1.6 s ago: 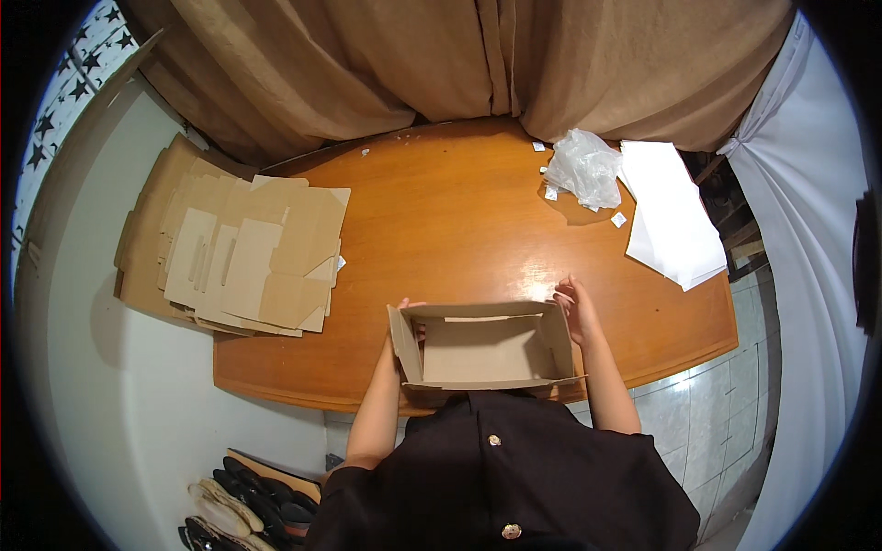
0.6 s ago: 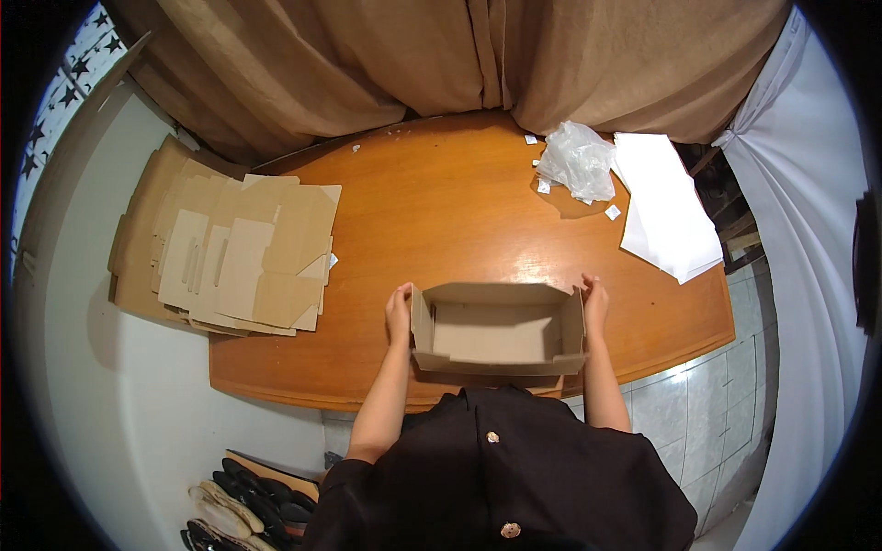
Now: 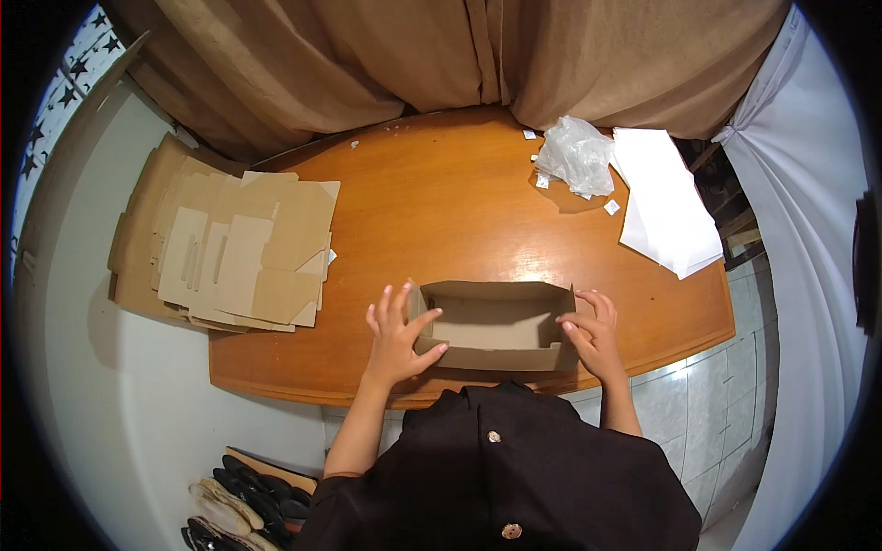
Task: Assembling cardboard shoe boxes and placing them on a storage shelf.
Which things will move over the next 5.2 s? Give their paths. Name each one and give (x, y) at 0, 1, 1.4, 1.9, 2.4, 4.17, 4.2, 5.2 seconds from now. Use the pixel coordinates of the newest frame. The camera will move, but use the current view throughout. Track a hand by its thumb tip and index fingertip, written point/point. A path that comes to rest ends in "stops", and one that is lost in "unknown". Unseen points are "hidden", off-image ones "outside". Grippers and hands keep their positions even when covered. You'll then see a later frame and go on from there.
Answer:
brown cardboard shoe box: (496, 326) (490, 318) (492, 323) (493, 327) (493, 322) (488, 280) (488, 280) (505, 246)
left hand: (444, 349)/(436, 313) (456, 333)/(459, 321) (452, 336)/(452, 316) (451, 324)/(442, 301) (412, 296)/(429, 306) (517, 346)/(533, 324) (515, 347)/(532, 323) (491, 318)/(480, 289)
right hand: (567, 329)/(566, 320) (544, 315)/(549, 285) (542, 319)/(567, 279) (542, 317)/(558, 292) (574, 284)/(561, 294) (559, 293)/(563, 273) (561, 293)/(565, 273) (564, 291)/(581, 258)

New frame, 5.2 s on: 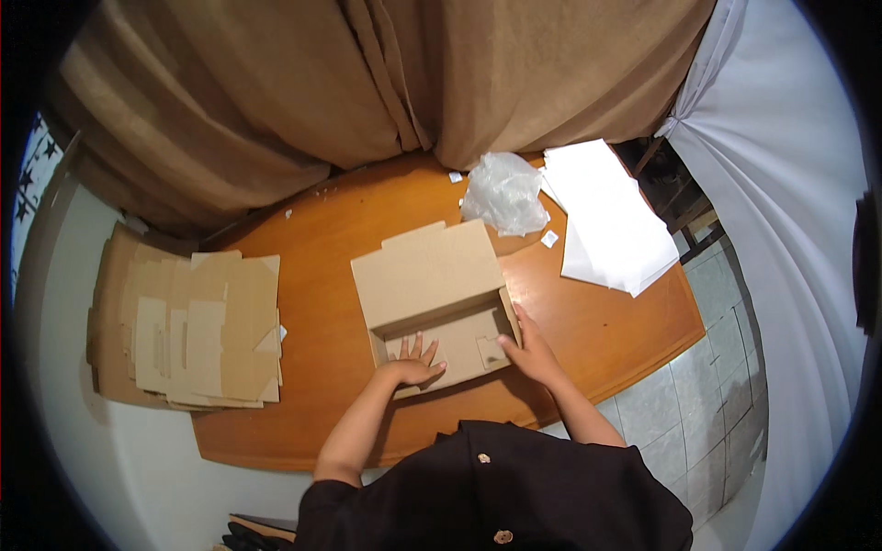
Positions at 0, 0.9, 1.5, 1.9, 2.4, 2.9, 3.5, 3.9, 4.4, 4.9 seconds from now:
white tissue paper sheet: (611, 218) (607, 210) (610, 235) (590, 323) (458, 272) (433, 312) (449, 324) (445, 319) (444, 340) (441, 341)
left hand: (441, 371)/(428, 342) (430, 360)/(430, 343) (502, 337)/(495, 302) (538, 326)/(549, 317) (367, 277)/(363, 266) (370, 239)/(371, 248) (471, 343)/(486, 318) (472, 356)/(483, 333) (463, 392)/(465, 374) (450, 372)/(448, 369)
right hand: (504, 339)/(517, 304) (576, 267)/(580, 244) (591, 304)/(586, 294) (603, 350)/(627, 330) (548, 341)/(540, 336) (500, 320)/(510, 318) (500, 332)/(511, 325) (534, 301)/(545, 290) (546, 260)/(556, 239) (549, 268)/(547, 260)

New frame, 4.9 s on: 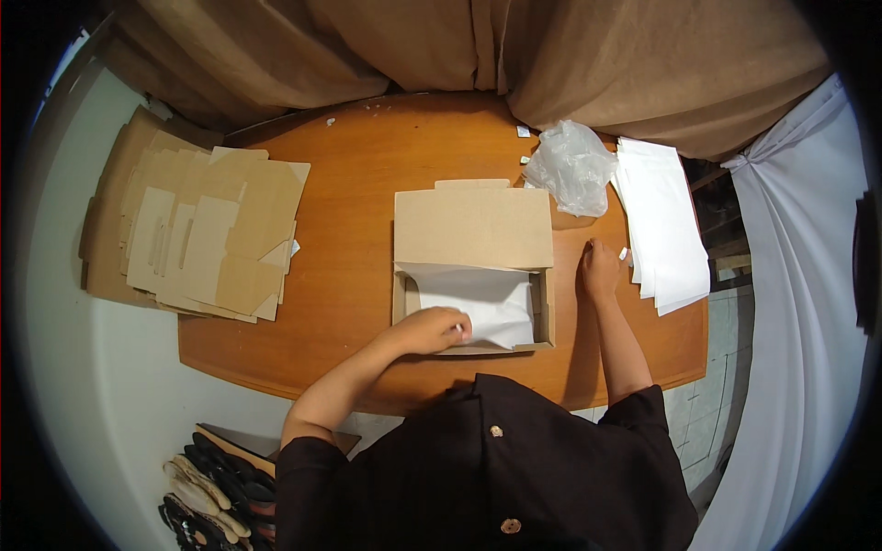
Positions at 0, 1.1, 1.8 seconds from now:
left hand: (468, 337)/(467, 333) (459, 339)/(456, 337) (452, 261)/(459, 248)
right hand: (590, 257)/(591, 247) (504, 335)/(485, 333) (536, 282)/(534, 275)

